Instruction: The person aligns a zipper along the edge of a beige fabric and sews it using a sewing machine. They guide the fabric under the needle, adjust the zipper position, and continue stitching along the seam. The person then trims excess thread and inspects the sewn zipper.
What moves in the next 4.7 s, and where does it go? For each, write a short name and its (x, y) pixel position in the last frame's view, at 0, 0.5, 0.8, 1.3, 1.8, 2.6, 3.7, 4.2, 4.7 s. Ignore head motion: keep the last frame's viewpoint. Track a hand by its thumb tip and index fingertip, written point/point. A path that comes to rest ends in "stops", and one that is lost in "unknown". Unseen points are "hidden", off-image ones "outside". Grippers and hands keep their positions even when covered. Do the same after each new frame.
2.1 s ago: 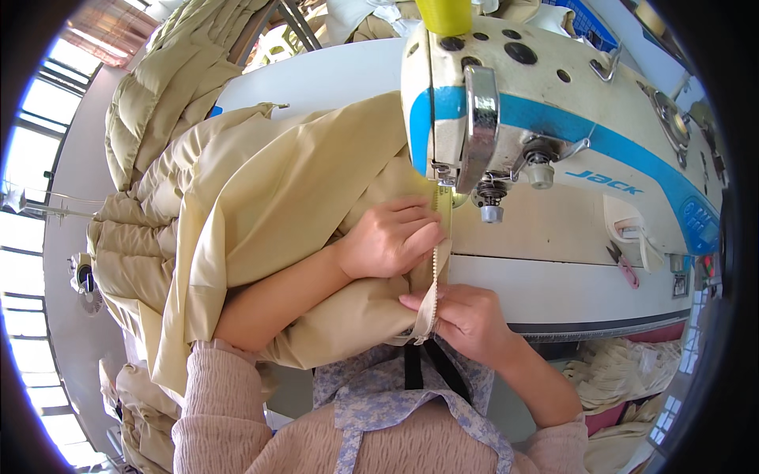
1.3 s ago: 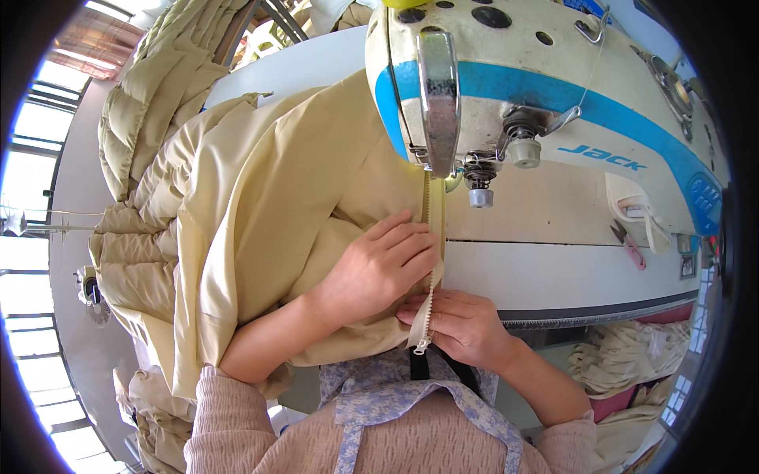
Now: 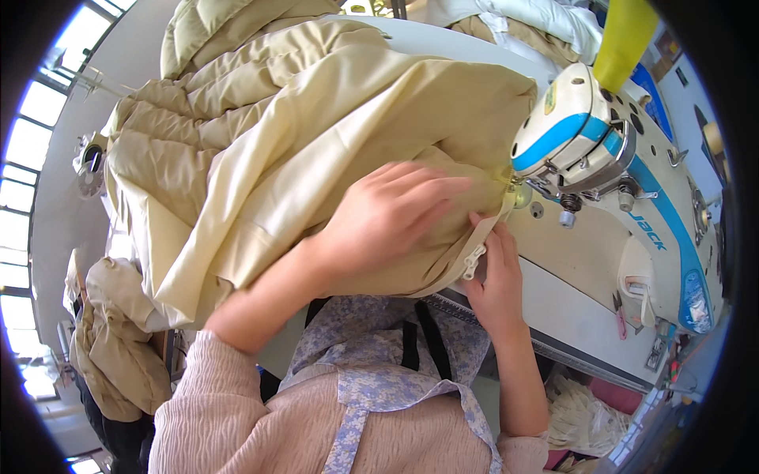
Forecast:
beige padded jacket: (291, 160) (268, 189) (180, 239) (246, 160) (284, 156) (332, 168) (354, 157) (344, 146) (359, 140)
long beige zipper: (484, 231) (414, 331) (440, 366) (460, 316) (472, 308) (444, 296) (473, 274) (488, 264) (472, 258)
left hand: (435, 206)/(452, 186) (204, 308)/(222, 293) (76, 251)/(78, 214) (428, 182)/(490, 111) (359, 160)/(383, 140) (448, 252)/(479, 254) (455, 254)/(477, 245) (463, 241)/(488, 229) (462, 244)/(492, 232)
right hand: (463, 260)/(470, 216) (372, 267)/(347, 252) (408, 261)/(389, 250) (365, 344)/(366, 337) (469, 336)/(437, 324) (399, 375)/(410, 368) (434, 320)/(440, 318) (450, 308)/(453, 299) (440, 315)/(444, 310)

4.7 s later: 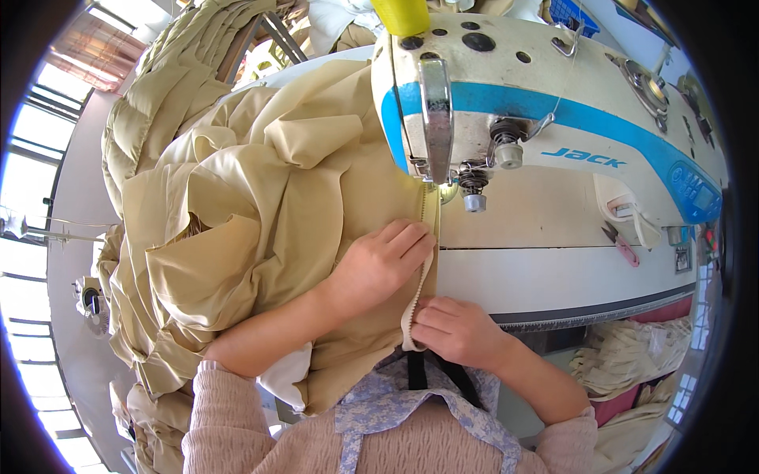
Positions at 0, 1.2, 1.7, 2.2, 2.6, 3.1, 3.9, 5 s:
beige padded jacket: (267, 219) (255, 227) (251, 225) (250, 225) (250, 225) (253, 222) stops
long beige zipper: (423, 273) (429, 266) (443, 249) (439, 251) (437, 251) (434, 257) (434, 256) (434, 245)
left hand: (409, 262)/(430, 239) (413, 226)/(412, 209) (425, 215)/(412, 217) (421, 214)/(410, 213) (426, 211)/(415, 210) (425, 207)/(413, 207) (422, 202)/(412, 203) (422, 178)/(412, 177)
right hand: (419, 338)/(417, 333) (431, 268)/(451, 223) (440, 248)/(441, 216) (436, 251)/(439, 219) stops

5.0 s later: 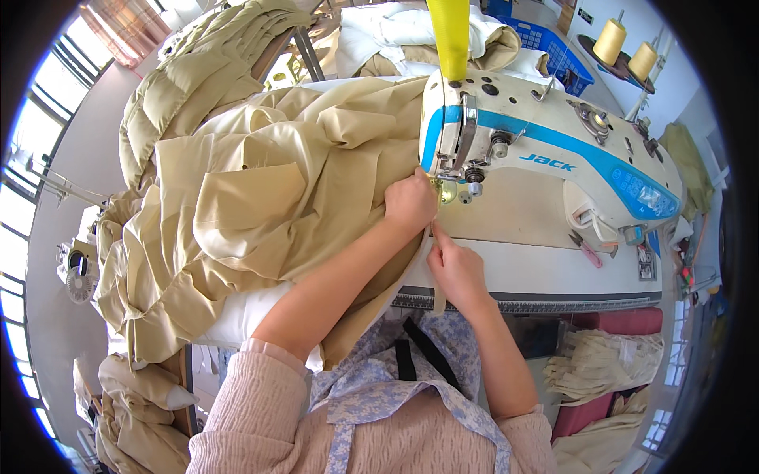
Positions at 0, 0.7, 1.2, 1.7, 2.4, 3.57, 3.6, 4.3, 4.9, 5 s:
beige padded jacket: (275, 201) (275, 200) (279, 201) (273, 202) (272, 202) (273, 202) (273, 202) (280, 203) (301, 192) (303, 191)
long beige zipper: (432, 243) (434, 246) (416, 260) (422, 261) (429, 235) (428, 296) (428, 296) (429, 268) (424, 252) (427, 254)
left hand: (426, 188)/(418, 187) (419, 199)/(419, 184) (411, 237)/(429, 227) (419, 183)/(415, 175) (419, 179)/(414, 173) (424, 186)/(415, 188) (424, 186)/(416, 188) (415, 258)/(440, 236) (415, 227)/(431, 219) (414, 233)/(431, 225)
right hand: (434, 248)/(435, 222) (429, 262)/(430, 244) (437, 270)/(424, 252) (421, 234)/(427, 229) (430, 244)/(426, 216) (429, 245)/(424, 217) (429, 245)/(424, 218) (446, 285)/(427, 259) (413, 310)/(415, 308) (415, 310)/(418, 307)

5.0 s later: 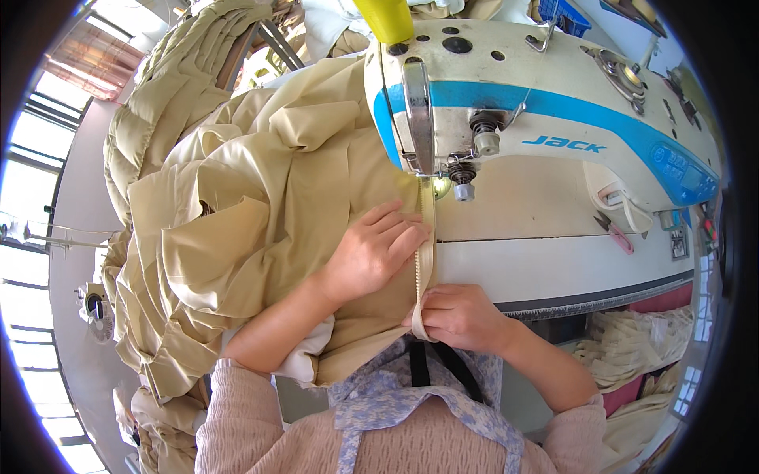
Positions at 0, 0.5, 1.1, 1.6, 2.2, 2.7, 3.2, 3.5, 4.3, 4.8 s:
beige padded jacket: (267, 216) (270, 209) (254, 222) (267, 237) (274, 228) (275, 223) (274, 220) (270, 215) (273, 208) (275, 202)
long beige zipper: (423, 263) (431, 262) (416, 263) (443, 302) (433, 290) (434, 284) (441, 278) (443, 260) (433, 266) (430, 262)
left hand: (405, 241)/(422, 229) (415, 252)/(423, 237) (415, 234)/(429, 218) (419, 299)/(436, 276) (409, 291)/(426, 272) (415, 283)/(430, 264) (418, 275)/(430, 260) (416, 247)/(427, 234) (410, 267)/(424, 248) (408, 260)/(424, 244)
right hand: (415, 328)/(419, 325) (414, 330)/(413, 325) (362, 343)/(360, 338) (411, 384)/(398, 371) (409, 373)/(393, 363) (418, 348)/(406, 343) (422, 348)/(400, 341) (427, 317)/(403, 311) (410, 331)/(409, 324) (421, 319)/(419, 310)

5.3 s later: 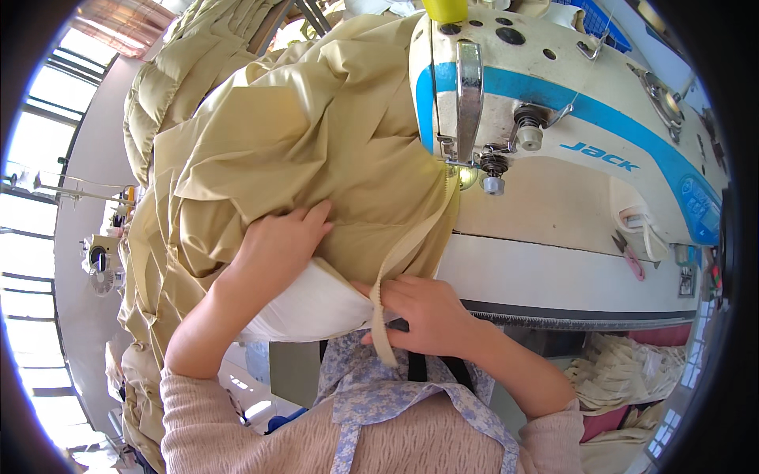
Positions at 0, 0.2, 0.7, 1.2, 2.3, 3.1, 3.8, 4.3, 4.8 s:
beige padded jacket: (291, 178) (285, 191) (298, 207) (281, 183) (294, 162) (283, 158) (287, 217) (288, 215) (292, 211)
long beige zipper: (397, 255) (421, 265) (445, 264) (439, 273) (449, 244) (451, 235) (466, 287) (441, 290) (431, 289)
left hand: (330, 234)/(337, 203) (326, 251)/(317, 192) (338, 104)/(340, 85) (422, 265)/(435, 250) (433, 235)/(450, 221) (439, 206)/(450, 190) (415, 385)/(403, 376) (413, 291)/(442, 278) (402, 317)/(428, 300)
right hand: (373, 334)/(365, 301) (366, 347)/(357, 331) (398, 343)/(389, 331) (414, 330)/(401, 316) (429, 290)/(417, 271) (442, 253)/(433, 234) (408, 370)/(396, 359) (393, 374)/(397, 360) (391, 389)/(399, 375)

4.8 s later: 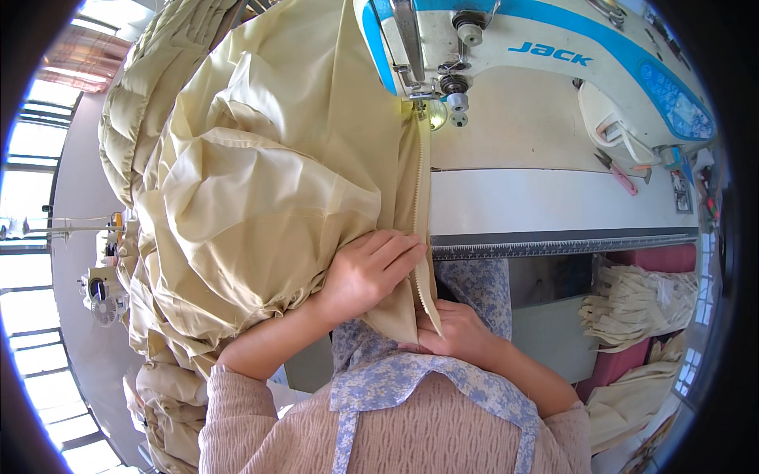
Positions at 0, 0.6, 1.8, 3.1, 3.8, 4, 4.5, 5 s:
beige padded jacket: (273, 184) (268, 179) (277, 157) (267, 150) (269, 155) (275, 144) (275, 147) (267, 141)
long beige zipper: (422, 231) (425, 228) (424, 213) (442, 195) (424, 190) (429, 190) (437, 189) (445, 162)
left hand: (400, 269)/(423, 245) (398, 226)/(426, 187) (425, 206)/(419, 192) (409, 226)/(405, 213) (401, 211)/(416, 181) (405, 213)/(419, 181) (416, 213)/(425, 186) (421, 176)/(423, 160)
right hand: (404, 349)/(410, 333) (421, 255)/(417, 241) (447, 265)/(444, 256) (442, 240)/(429, 222) (437, 252)/(424, 234) (445, 258)/(431, 235) (446, 258)/(432, 234) (453, 223)/(438, 205)

